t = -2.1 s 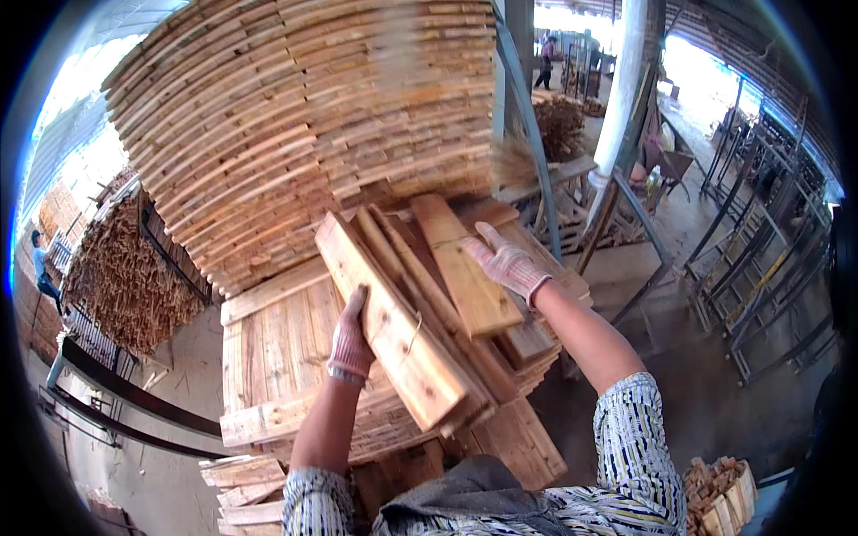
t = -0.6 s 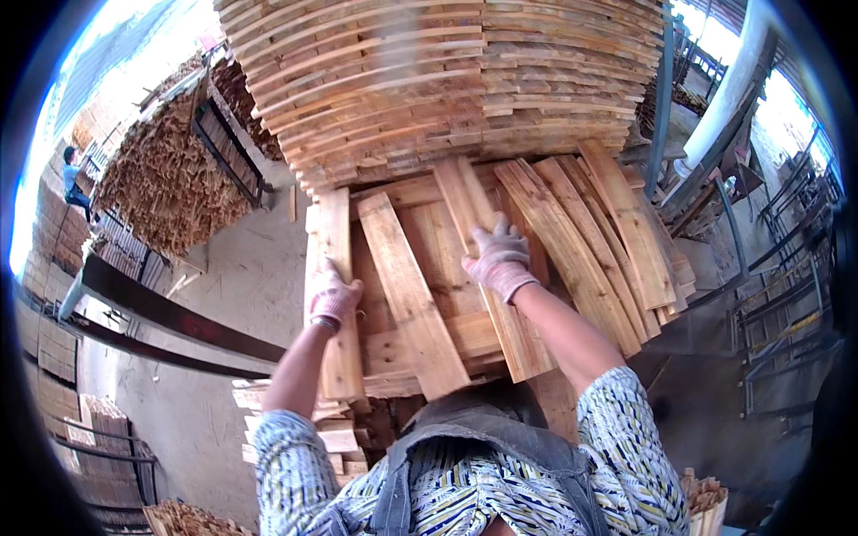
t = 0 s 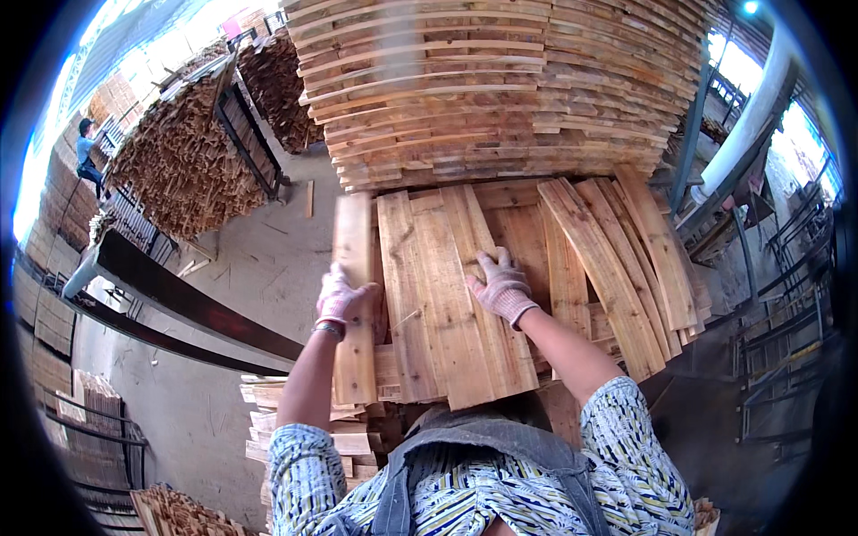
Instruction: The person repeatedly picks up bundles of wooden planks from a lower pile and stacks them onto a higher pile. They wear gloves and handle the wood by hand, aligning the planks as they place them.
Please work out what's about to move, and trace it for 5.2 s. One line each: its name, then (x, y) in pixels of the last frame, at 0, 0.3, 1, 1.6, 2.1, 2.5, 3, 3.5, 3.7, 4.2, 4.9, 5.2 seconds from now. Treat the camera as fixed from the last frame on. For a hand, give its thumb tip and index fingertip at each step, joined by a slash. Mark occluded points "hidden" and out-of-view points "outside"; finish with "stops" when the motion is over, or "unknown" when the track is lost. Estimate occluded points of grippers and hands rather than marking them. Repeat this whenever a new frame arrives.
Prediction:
pale wooden plank: (354, 297) (352, 295) (349, 274) stops
knotty wooden plank: (406, 295) (386, 295) (390, 278) stops
tan wooden plank: (446, 297) (427, 303) (433, 284) stops
yellowish knotty plank: (489, 288) (469, 300) (470, 282) stops
long brown wooden plank: (603, 275) (603, 275) (597, 267) (555, 286) (549, 260) (548, 268) stops
orange-brown wooden plank: (566, 275) (566, 275) (566, 275) (542, 298) (505, 274) stops
pinkish wooden plank: (630, 265) (630, 265) (630, 265) (630, 265) (630, 265) (625, 245) (629, 253) (575, 257) (562, 266) stops
light brown wooden plank: hidden hidden hidden hidden hidden hidden hidden hidden hidden (685, 230) (673, 250) (673, 250)
golden knotty wooden plank: (660, 245) (660, 245) (660, 245) (660, 245) (660, 245) (660, 245) (660, 245) (660, 245) (662, 233) (680, 222) (686, 231) (689, 241)
left hand: (378, 286)/(343, 265) (361, 277)/(335, 259) (360, 271)/(352, 267) (351, 267)/(335, 255) (355, 264)/(334, 255) (356, 258)/(331, 252) (481, 270)/(458, 246) (480, 268)/(457, 243) (481, 263)/(457, 239) (479, 265)/(460, 241) (473, 270)/(457, 249) (477, 263)/(462, 242)
right hand: (470, 280)/(484, 253) (447, 294)/(467, 262) (581, 271)/(598, 243) (542, 268)/(566, 233) (529, 249)/(550, 232) (586, 255)/(608, 222) (620, 246)/(637, 212) (585, 230)/(597, 216) (651, 241)/(673, 223) (682, 232)/(689, 220) (675, 246)/(688, 226) (610, 246)/(619, 227)

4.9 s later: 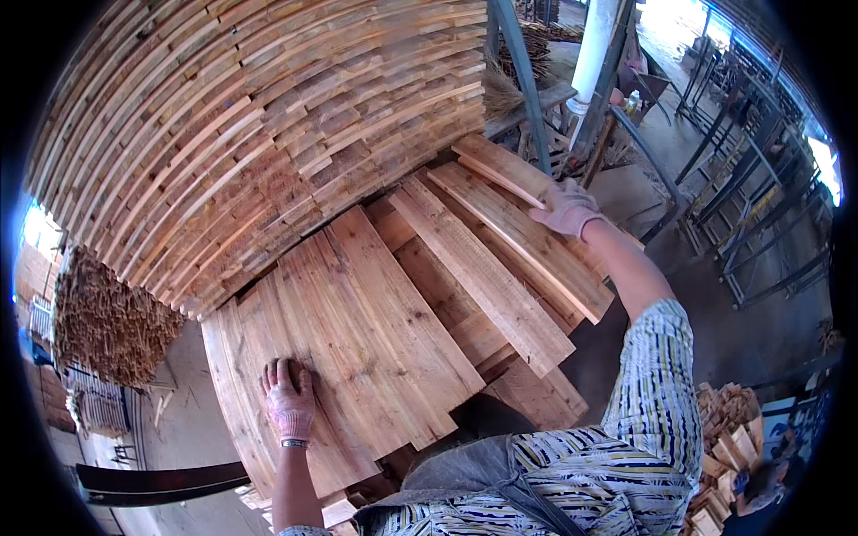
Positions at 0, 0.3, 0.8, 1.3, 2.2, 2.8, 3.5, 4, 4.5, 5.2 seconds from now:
pale pink wooden plank: (483, 275) (472, 280) (454, 296) (454, 296) (454, 296) (454, 296) (454, 296) (454, 296) (454, 296) hidden
light brown wooden plank: (523, 241) (523, 241) (509, 232) (506, 247) (518, 241) (518, 241) (518, 241) (518, 241) (518, 241) hidden
golden knotty wooden plank: (543, 192) (552, 202) (552, 202) (552, 202) (544, 195) (563, 211) (563, 211) (563, 211) (563, 211) hidden
left hand: (303, 376)/(282, 362) (304, 367)/(282, 354) (302, 374)/(281, 361) (301, 375)/(281, 362) (298, 376)/(279, 362) (240, 432)/(234, 443) (249, 422)/(226, 417) (358, 469)/(333, 441) (356, 467)/(325, 439) (384, 492)/(348, 472)
right hand: (533, 219)/(545, 181) (432, 278)/(443, 241) (488, 228)/(500, 200) (476, 226)/(486, 197) (532, 197)/(542, 184) (575, 333)/(589, 303) (472, 356)/(490, 335) (393, 429)/(397, 407) (609, 303)/(630, 294) (581, 303)/(598, 281)

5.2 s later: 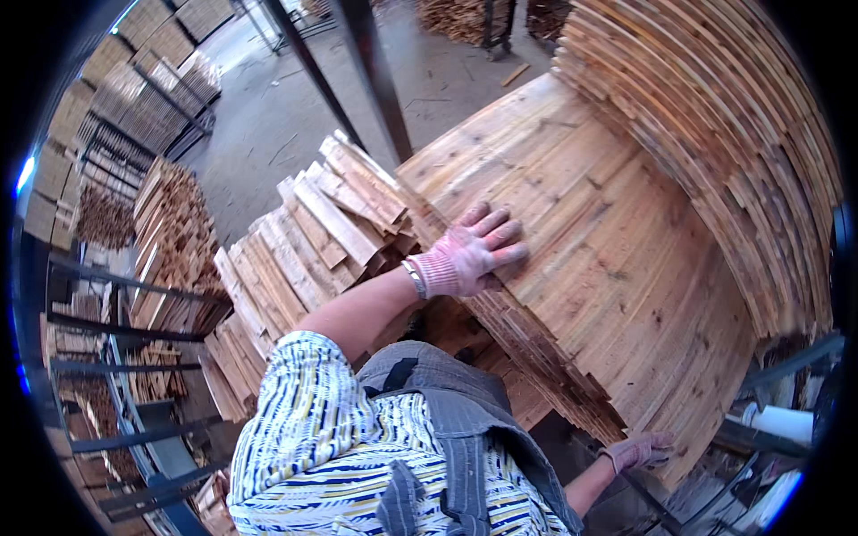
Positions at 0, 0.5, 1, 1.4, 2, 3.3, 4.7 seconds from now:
long pale wooden plank: hidden hidden hidden hidden hidden (295, 240) (686, 134)
left hand: (489, 288)/(525, 248) (361, 319)/(350, 319) (308, 279)/(288, 267) (316, 267)/(291, 253) (315, 269)/(289, 257) (279, 236)/(295, 240) (690, 142)/(732, 107)
right hand: (656, 439)/(670, 450) (507, 395)/(518, 392) (355, 224)/(375, 204) (368, 185)/(389, 162) (357, 199)/(372, 183) (300, 276)/(314, 245) (697, 389)/(728, 358)

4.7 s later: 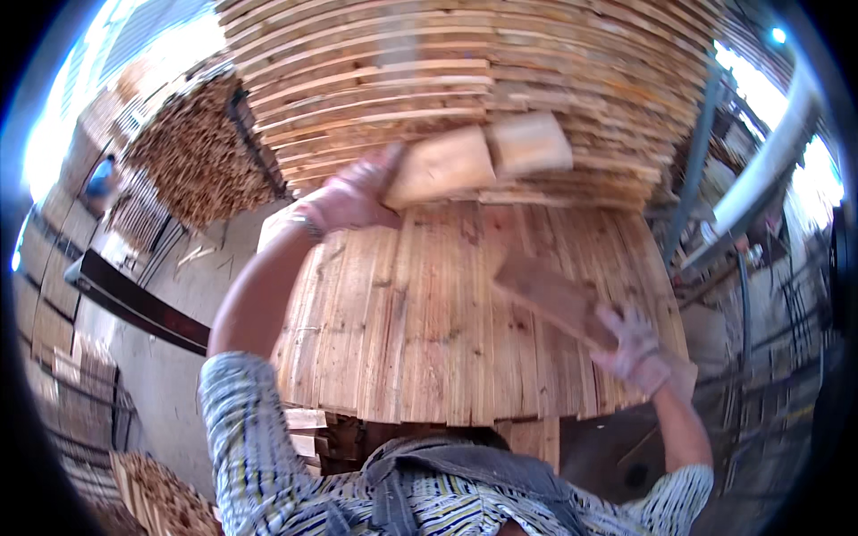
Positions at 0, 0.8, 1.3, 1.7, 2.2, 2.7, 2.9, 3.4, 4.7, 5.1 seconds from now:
reddish wooden plank: (590, 322) (533, 265) (581, 234) (559, 258) (572, 263) stops
long pale wooden plank: (416, 174) (378, 216) (374, 211) (374, 231) (379, 224) stops
orange wooden plank: hidden hidden hidden hidden (118, 411) (215, 508) outside (234, 506) (324, 415) (320, 401)
smooth beige wooden plank: (250, 433) (250, 433) (250, 433) (250, 433) (250, 433) (250, 433) (233, 430) (220, 450) (528, 400) (518, 387)
left hand: (392, 218)/(396, 144) (398, 228)/(402, 188) (409, 223)/(413, 180) (363, 259)/(359, 226) (120, 402)/(113, 389) (196, 504)/(203, 499) (230, 535)/(237, 533) (210, 500)/(224, 496) (332, 448)/(334, 390) (318, 431)/(316, 379)
right hand: (596, 356)/(598, 308) (562, 284)/(546, 247) (587, 250)/(568, 216) (568, 284)/(557, 240) (265, 448)/(234, 426) (232, 455)/(226, 445) (261, 440)/(259, 419) (240, 472)/(246, 465) (571, 436)/(568, 383) (562, 426)/(553, 374)

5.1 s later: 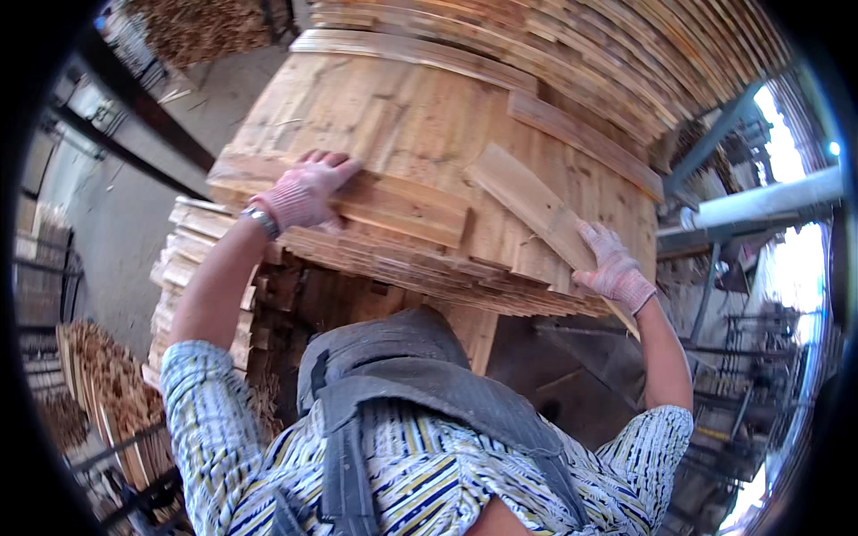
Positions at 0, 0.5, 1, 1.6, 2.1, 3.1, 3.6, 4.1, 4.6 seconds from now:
orange wooden plank: (342, 194) (381, 202) (366, 233) hidden hidden hidden hidden hidden hidden
smooth beige wooden plank: (556, 228) (585, 284) (549, 339) hidden hidden hidden hidden hidden hidden
bundle of wooden planks: (224, 361) (224, 361) (224, 361) (224, 361) (227, 356) (258, 369) (261, 364) (251, 372) (204, 336)
left hand: (332, 228)/(352, 165) (377, 233)/(390, 169) (323, 357)/(302, 341) (245, 409)/(256, 419) (246, 375)/(253, 391) (279, 404)/(286, 402) (271, 404)/(279, 397) (264, 402)/(272, 396) (221, 398)/(232, 385)
right hand: (580, 285)/(583, 231) (595, 290)/(587, 254) (365, 369)/(369, 366) (262, 340)/(285, 344) (268, 332)/(270, 341) (323, 367)/(329, 371) (325, 377)/(333, 377) (283, 355)/(288, 361) (245, 347)/(240, 320)

